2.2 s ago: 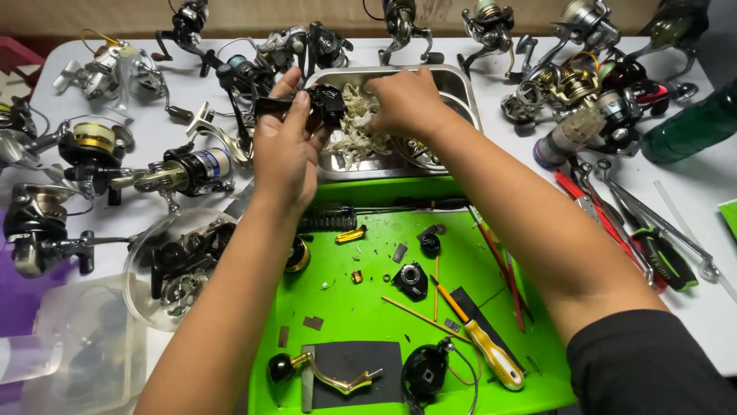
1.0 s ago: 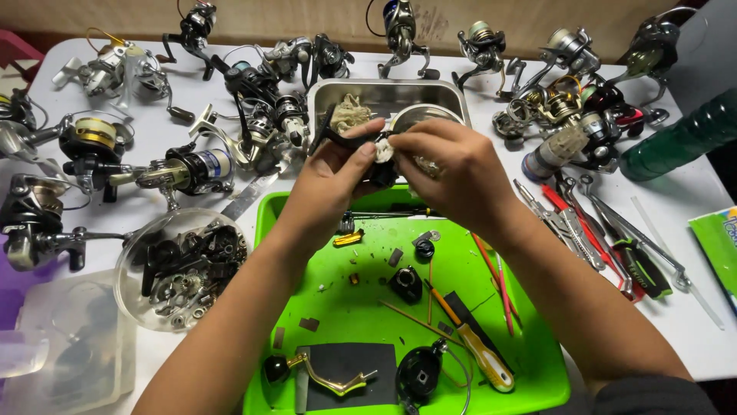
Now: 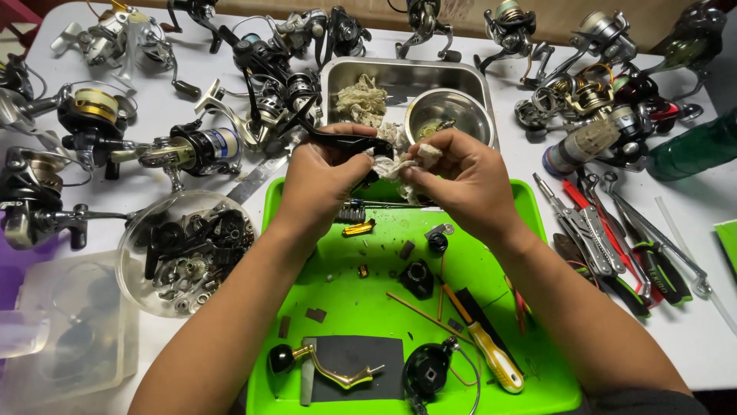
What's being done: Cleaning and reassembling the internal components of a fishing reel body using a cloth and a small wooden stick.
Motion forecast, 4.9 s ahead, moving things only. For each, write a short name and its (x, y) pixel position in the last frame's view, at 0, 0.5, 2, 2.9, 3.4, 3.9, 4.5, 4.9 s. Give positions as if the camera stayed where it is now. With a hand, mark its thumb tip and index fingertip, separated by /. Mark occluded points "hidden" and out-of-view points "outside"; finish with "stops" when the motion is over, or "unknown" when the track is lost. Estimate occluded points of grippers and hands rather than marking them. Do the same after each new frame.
black fishing reel body: (362, 150) (359, 154) (375, 151) (378, 149) (383, 152) (391, 148) (378, 143) (386, 150)
stained white cloth rag: (409, 165) (411, 161) (401, 178) (397, 193) (398, 196) (402, 190) (409, 168) (405, 170)
left hand: (371, 162)/(376, 134) (368, 158)/(377, 131) (381, 160)/(389, 155) (379, 156)/(388, 150) (381, 163)/(390, 151) (387, 171)/(385, 143) (363, 155)/(363, 132) (380, 168)/(381, 144)
right hand: (402, 177)/(407, 154) (429, 153)/(418, 121) (403, 166)/(399, 161) (384, 179)/(382, 161) (400, 168)/(391, 165) (407, 157)/(395, 153) (418, 158)/(414, 140) (399, 160)/(396, 148)

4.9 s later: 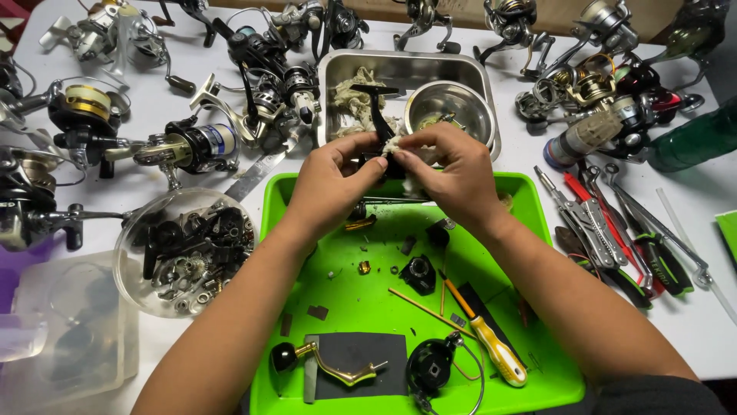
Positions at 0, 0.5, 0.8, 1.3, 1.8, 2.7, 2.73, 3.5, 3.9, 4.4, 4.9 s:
black fishing reel body: (386, 143) (391, 148) (405, 169) (406, 177) (396, 167) (412, 177) (412, 177) (413, 172) (421, 177) stops
stained white cloth rag: (405, 164) (410, 162) (421, 164) (428, 165) (405, 157) (438, 163) (438, 163) (431, 149) (439, 161) (447, 170) (451, 182)
left hand: (380, 162)/(381, 137) (381, 165)/(386, 139) (397, 177)/(406, 154) (388, 174)/(399, 154) (379, 166)/(387, 140) (394, 172)/(410, 155) (392, 171)/(408, 154) (397, 169)/(405, 146) (406, 176)/(397, 145) (395, 175)/(393, 146) (393, 174)/(396, 146)
right hand: (399, 153)/(397, 141) (409, 149)/(396, 149) (409, 156)/(404, 144) (408, 154)/(414, 138) (408, 155)/(401, 148) (420, 134)/(399, 129) (419, 137)/(399, 128) (421, 142)/(403, 138) (422, 135)/(415, 129) (439, 129)/(419, 110) (436, 133)/(411, 138)

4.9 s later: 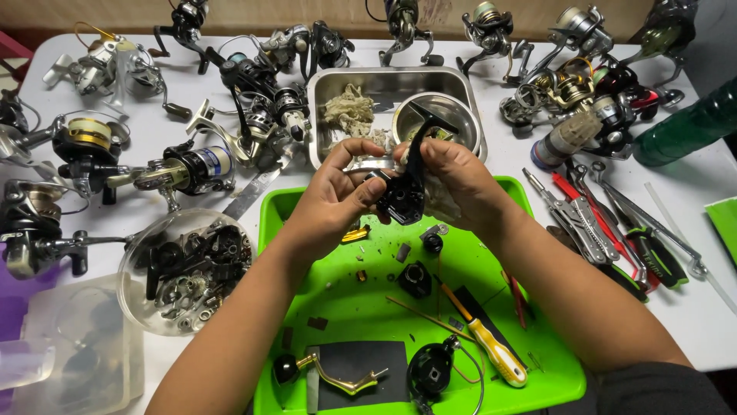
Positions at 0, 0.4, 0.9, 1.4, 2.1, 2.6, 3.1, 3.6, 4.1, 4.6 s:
black fishing reel body: (407, 188) (395, 166) (383, 153) (381, 148) (382, 151) (378, 162) (378, 181) (372, 180) (366, 165) (349, 158)
stained white cloth rag: (436, 188) (423, 197) (410, 193) (407, 192) (421, 160) (412, 172) (418, 185) (420, 181) (414, 183) (369, 178)
left hand: (380, 183)/(382, 156) (374, 169)/(376, 141) (368, 161)/(370, 129) (371, 164)/(365, 127) (381, 173)/(370, 149) (383, 185)/(384, 161) (362, 173)/(377, 170) (365, 169)/(380, 168) (355, 158)/(368, 148) (339, 146)/(368, 133)
right hand: (418, 142)/(396, 148) (413, 156)/(399, 147) (399, 162)/(392, 156) (394, 160)/(386, 152) (421, 137)/(414, 124) (388, 167)/(387, 159) (409, 150)/(404, 140) (406, 158)/(403, 143) (406, 153)/(400, 136) (366, 183)/(358, 178)

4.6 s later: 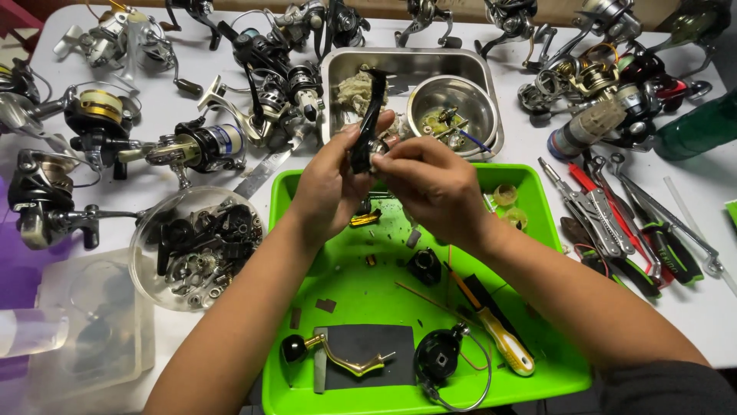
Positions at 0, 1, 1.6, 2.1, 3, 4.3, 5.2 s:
black fishing reel body: (365, 143) (359, 148) (362, 147) (348, 143) (366, 151) (372, 130) (378, 136)
stained white cloth rag: (386, 164) hidden (368, 134) (395, 159) (389, 167) (402, 153) (408, 155)
left hand: (356, 130)/(385, 117) (339, 126)/(384, 122) (343, 114)/(389, 118) (321, 110)/(363, 108) (352, 121)/(389, 120) (361, 125)/(381, 121) (386, 141)/(393, 128)
right hand: (382, 169)/(376, 163) (360, 190)/(354, 194) (381, 154)/(367, 140) (393, 158)/(392, 145) (383, 169)/(377, 139) (412, 122)/(392, 121) (406, 123)/(396, 125)

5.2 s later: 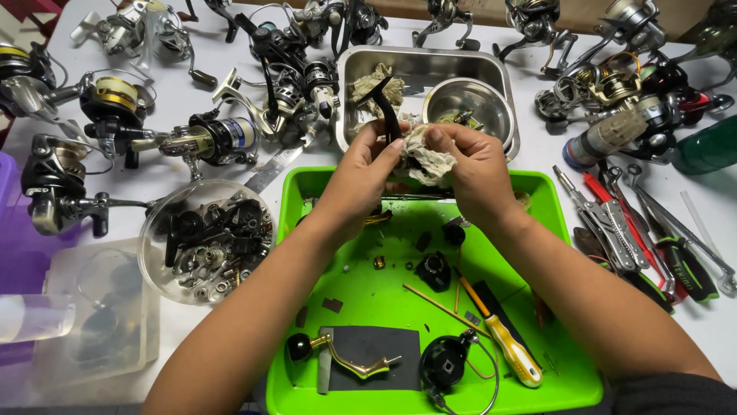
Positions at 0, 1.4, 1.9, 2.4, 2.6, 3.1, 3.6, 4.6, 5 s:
black fishing reel body: (393, 136) (384, 142) (388, 129) (378, 134) (379, 137) (366, 144) (413, 194) (391, 152) (389, 153)
stained white cloth rag: (424, 157) (404, 142) (442, 138) (430, 132) (424, 136) (427, 152) (461, 166) (444, 166) (446, 174)
left hand: (402, 142)/(409, 129) (381, 132)/(390, 113) (374, 120)/(382, 110) (361, 116)/(370, 115) (360, 112)/(375, 118) (357, 113)/(370, 127) (428, 170)/(433, 184) (392, 125)/(397, 135) (386, 126)/(394, 132)
right hand: (424, 125)/(413, 126) (409, 164)/(405, 144) (467, 122)/(449, 110) (440, 137)/(432, 112) (438, 145)/(437, 114) (446, 140)/(440, 124) (473, 126)/(463, 123) (442, 147)/(440, 116) (414, 163)/(412, 151)

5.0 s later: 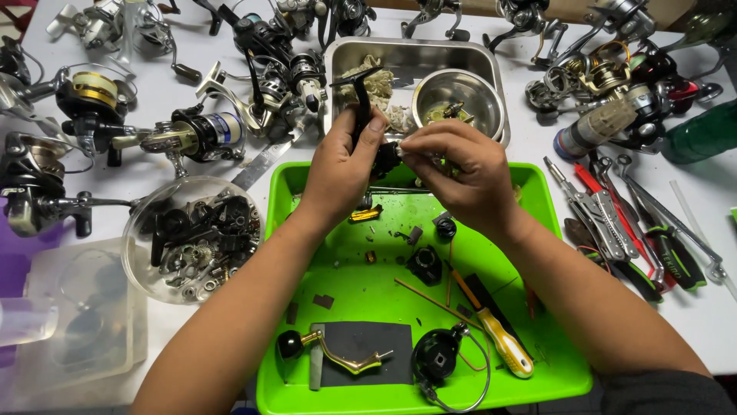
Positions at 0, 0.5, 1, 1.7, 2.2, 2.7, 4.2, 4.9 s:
black fishing reel body: (378, 148) (377, 150) (376, 176) (381, 178) (377, 158) (378, 140) (407, 140) (406, 136)
stained white cloth rag: (435, 168) (430, 175) (392, 190) (397, 202) (422, 192) (410, 204) (423, 182) (433, 164)
left hand: (375, 120)/(383, 126) (380, 121)/(385, 127) (388, 137)/(395, 156) (390, 137)/(399, 157) (375, 117)/(386, 135) (381, 119)/(386, 123) (400, 139)/(413, 130) (398, 139)/(409, 133)
right hand: (403, 158)/(401, 146) (402, 161)/(396, 157) (390, 183)/(377, 184) (393, 190)/(390, 198) (407, 167)/(399, 162) (410, 157)/(397, 151) (410, 160)/(407, 151) (436, 132)/(441, 111)

